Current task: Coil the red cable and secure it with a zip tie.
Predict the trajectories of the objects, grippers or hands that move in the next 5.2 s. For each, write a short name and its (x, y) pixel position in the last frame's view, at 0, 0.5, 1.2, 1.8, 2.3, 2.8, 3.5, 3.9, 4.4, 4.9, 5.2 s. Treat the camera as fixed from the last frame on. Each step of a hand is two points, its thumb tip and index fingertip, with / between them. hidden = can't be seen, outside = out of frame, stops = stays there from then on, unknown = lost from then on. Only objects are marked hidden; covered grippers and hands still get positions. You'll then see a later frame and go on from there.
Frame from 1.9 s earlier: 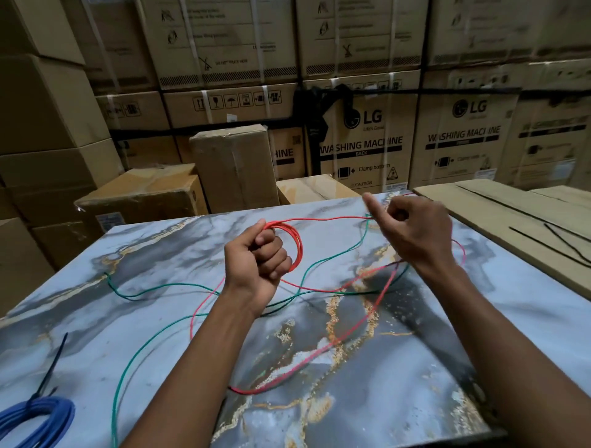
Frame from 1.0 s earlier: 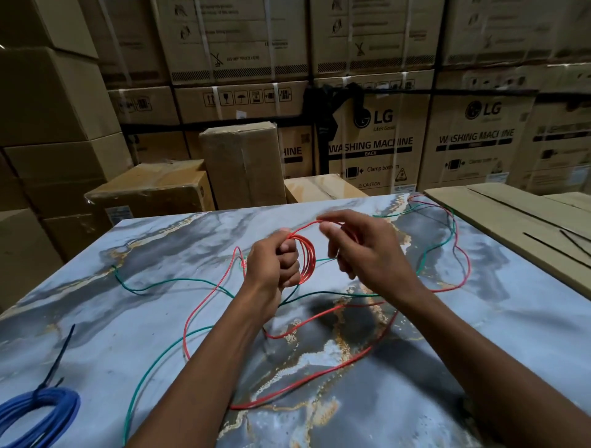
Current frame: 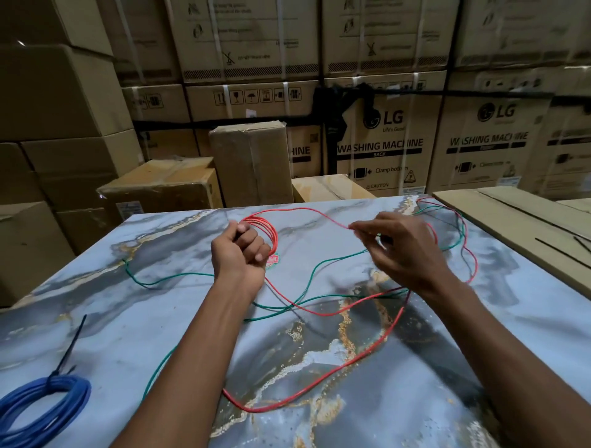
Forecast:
red cable: (271, 233) (300, 241) (324, 259) (331, 257) (302, 237) (275, 223) (293, 228) (290, 240) (315, 248) (297, 231) (266, 238)
left hand: (241, 222)/(245, 231) (282, 215)/(297, 232) (315, 232)/(314, 255) (314, 229)/(311, 254) (274, 214)/(269, 234) (242, 210)/(242, 229) (262, 209)/(265, 229) (265, 221)/(270, 239) (296, 224)/(290, 246) (266, 217)/(262, 232) (243, 238)/(237, 238)
right hand: (356, 235)/(347, 230) (314, 276)/(302, 276) (325, 240)/(328, 235) (330, 231)/(330, 234) (329, 292)/(324, 242) (341, 271)/(366, 299) (414, 173)/(407, 191) (342, 247)/(334, 208) (337, 212)/(334, 199) (366, 217)/(364, 230) (372, 222)/(364, 213)

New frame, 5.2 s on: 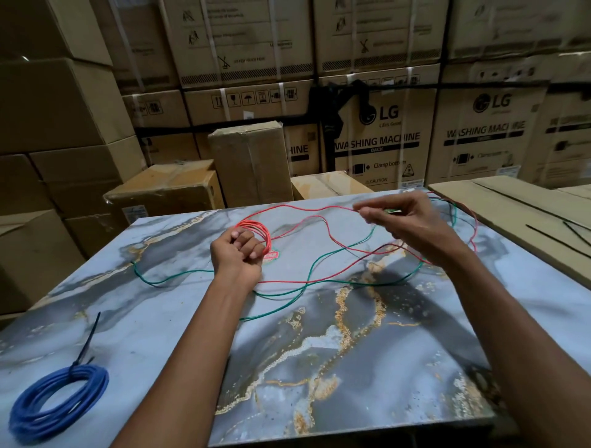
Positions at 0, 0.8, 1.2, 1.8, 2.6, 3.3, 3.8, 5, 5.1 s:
red cable: (264, 234) (279, 228) (319, 250) (317, 247) (325, 241) (316, 245) (275, 222) (326, 248) (328, 251)
left hand: (243, 235)/(237, 235) (262, 213)/(276, 231) (303, 222)/(309, 245) (298, 222)/(292, 243) (305, 236)/(304, 243) (291, 229)/(283, 242) (247, 221)/(242, 227) (307, 227)/(311, 249) (304, 228)/(304, 249)
right hand: (363, 214)/(355, 206) (279, 280)/(280, 279) (318, 228)/(316, 223) (316, 219)/(314, 235) (317, 221)/(314, 234) (340, 207)/(356, 234) (387, 198)/(380, 191) (324, 223)/(325, 224) (322, 225)/(321, 230)

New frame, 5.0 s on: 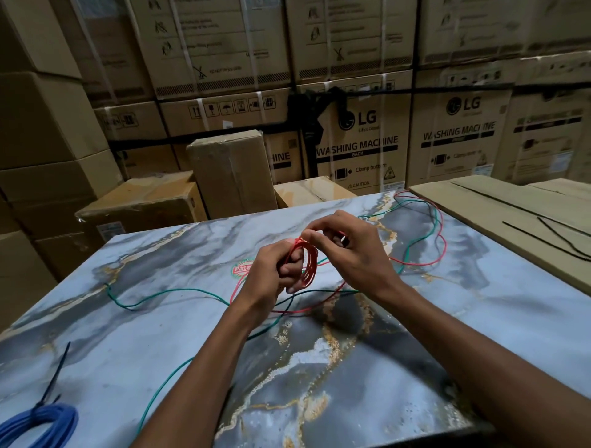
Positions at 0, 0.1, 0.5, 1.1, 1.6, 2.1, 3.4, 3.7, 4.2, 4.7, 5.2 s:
red cable: (310, 259) (312, 262) (305, 260) (280, 239) (270, 237) (263, 235) (276, 248) (297, 259) (255, 242) (242, 244) (286, 259)
left hand: (289, 238)/(294, 261) (286, 239)/(287, 261) (286, 237)/(286, 260) (250, 229)/(250, 246) (239, 229)/(238, 244) (231, 231)/(230, 243) (255, 225)/(275, 248) (275, 232)/(280, 254) (225, 239)/(222, 246) (211, 238)/(220, 245) (273, 238)/(286, 259)
right hand: (306, 233)/(308, 234) (305, 235)/(304, 240) (306, 232)/(307, 252) (329, 218)/(341, 240) (359, 205)/(343, 215) (351, 210)/(367, 223) (303, 224)/(284, 238) (313, 229)/(308, 242) (321, 246)/(304, 236) (305, 282)/(289, 278) (289, 271)/(281, 268)

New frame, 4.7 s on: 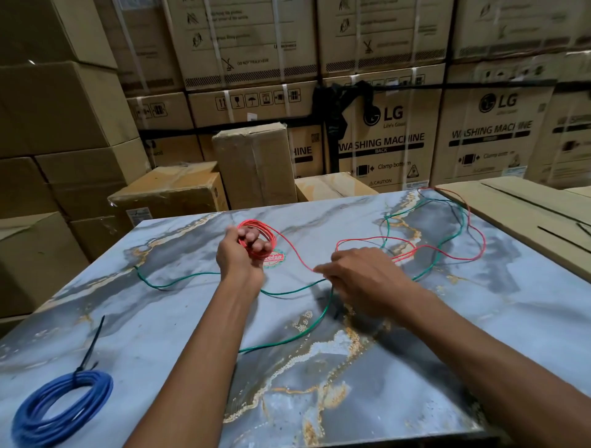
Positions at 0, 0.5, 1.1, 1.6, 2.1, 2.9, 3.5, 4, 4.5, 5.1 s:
red cable: (267, 234) (310, 250) (332, 261) (325, 252) (325, 254) (275, 228) (289, 243) (277, 227) (279, 236) (331, 265)
left hand: (237, 226)/(247, 233) (297, 229)/(310, 250) (314, 231)/(318, 256) (302, 231)/(298, 251) (298, 229)/(296, 250) (234, 218)/(250, 230) (266, 213)/(282, 243) (242, 225)/(245, 234) (250, 221)/(266, 236) (313, 229)/(325, 257)
right hand: (327, 274)/(311, 269) (313, 262)/(305, 258) (326, 239)/(335, 241) (322, 250)/(319, 258) (322, 247)/(325, 250) (341, 253)/(331, 249) (329, 222)/(319, 237) (338, 240)/(324, 229) (327, 282)/(329, 285) (323, 240)/(323, 235)

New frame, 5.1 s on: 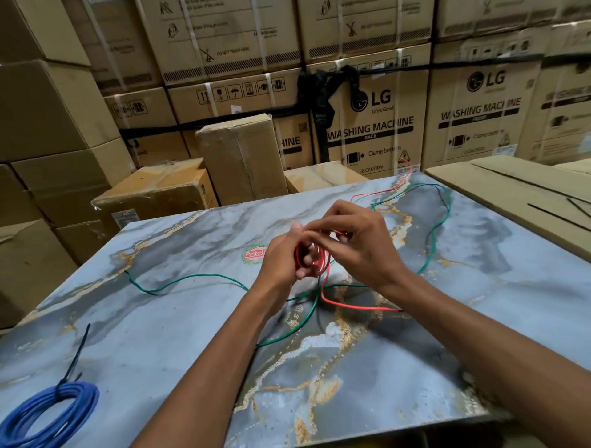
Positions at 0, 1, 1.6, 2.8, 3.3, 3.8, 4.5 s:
red cable: (319, 257) (325, 246) (285, 227) (265, 235) (263, 236) (297, 244) (322, 251)
left hand: (299, 221)/(313, 248) (301, 218)/(295, 243) (254, 216)/(250, 233) (239, 229)/(234, 241) (231, 222)/(245, 236) (283, 220)/(302, 238) (299, 225)/(302, 244)
right hand: (309, 231)/(309, 226) (317, 210)/(338, 250) (437, 152)/(439, 195) (335, 221)/(328, 214) (317, 263)/(311, 264) (299, 248)/(294, 246) (317, 220)/(322, 244)

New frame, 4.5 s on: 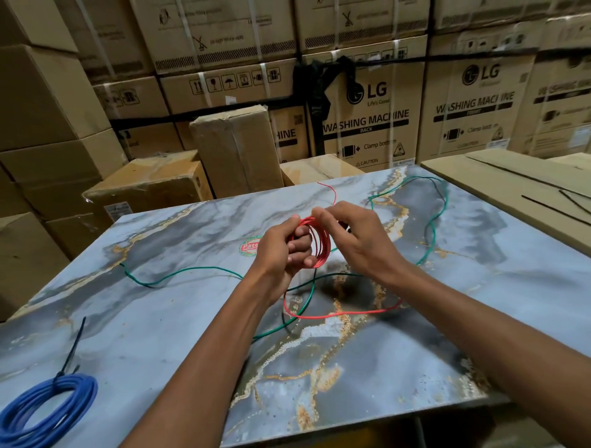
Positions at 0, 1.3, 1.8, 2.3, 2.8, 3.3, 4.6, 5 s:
red cable: (321, 242) (296, 221) (273, 222) (282, 227) (313, 246) (321, 242) (305, 232) (286, 220)
left hand: (298, 216)/(301, 234) (265, 204)/(264, 222) (239, 213)/(245, 227) (255, 207)/(271, 229) (301, 217)/(321, 241) (294, 212)/(295, 236) (276, 211)/(273, 232) (254, 208)/(251, 224)
right hand: (317, 211)/(321, 235) (336, 198)/(345, 208) (353, 209)/(347, 204) (294, 263)/(287, 261) (305, 236)/(324, 229) (319, 209)/(342, 215) (319, 201)/(342, 234) (360, 184)/(360, 185)

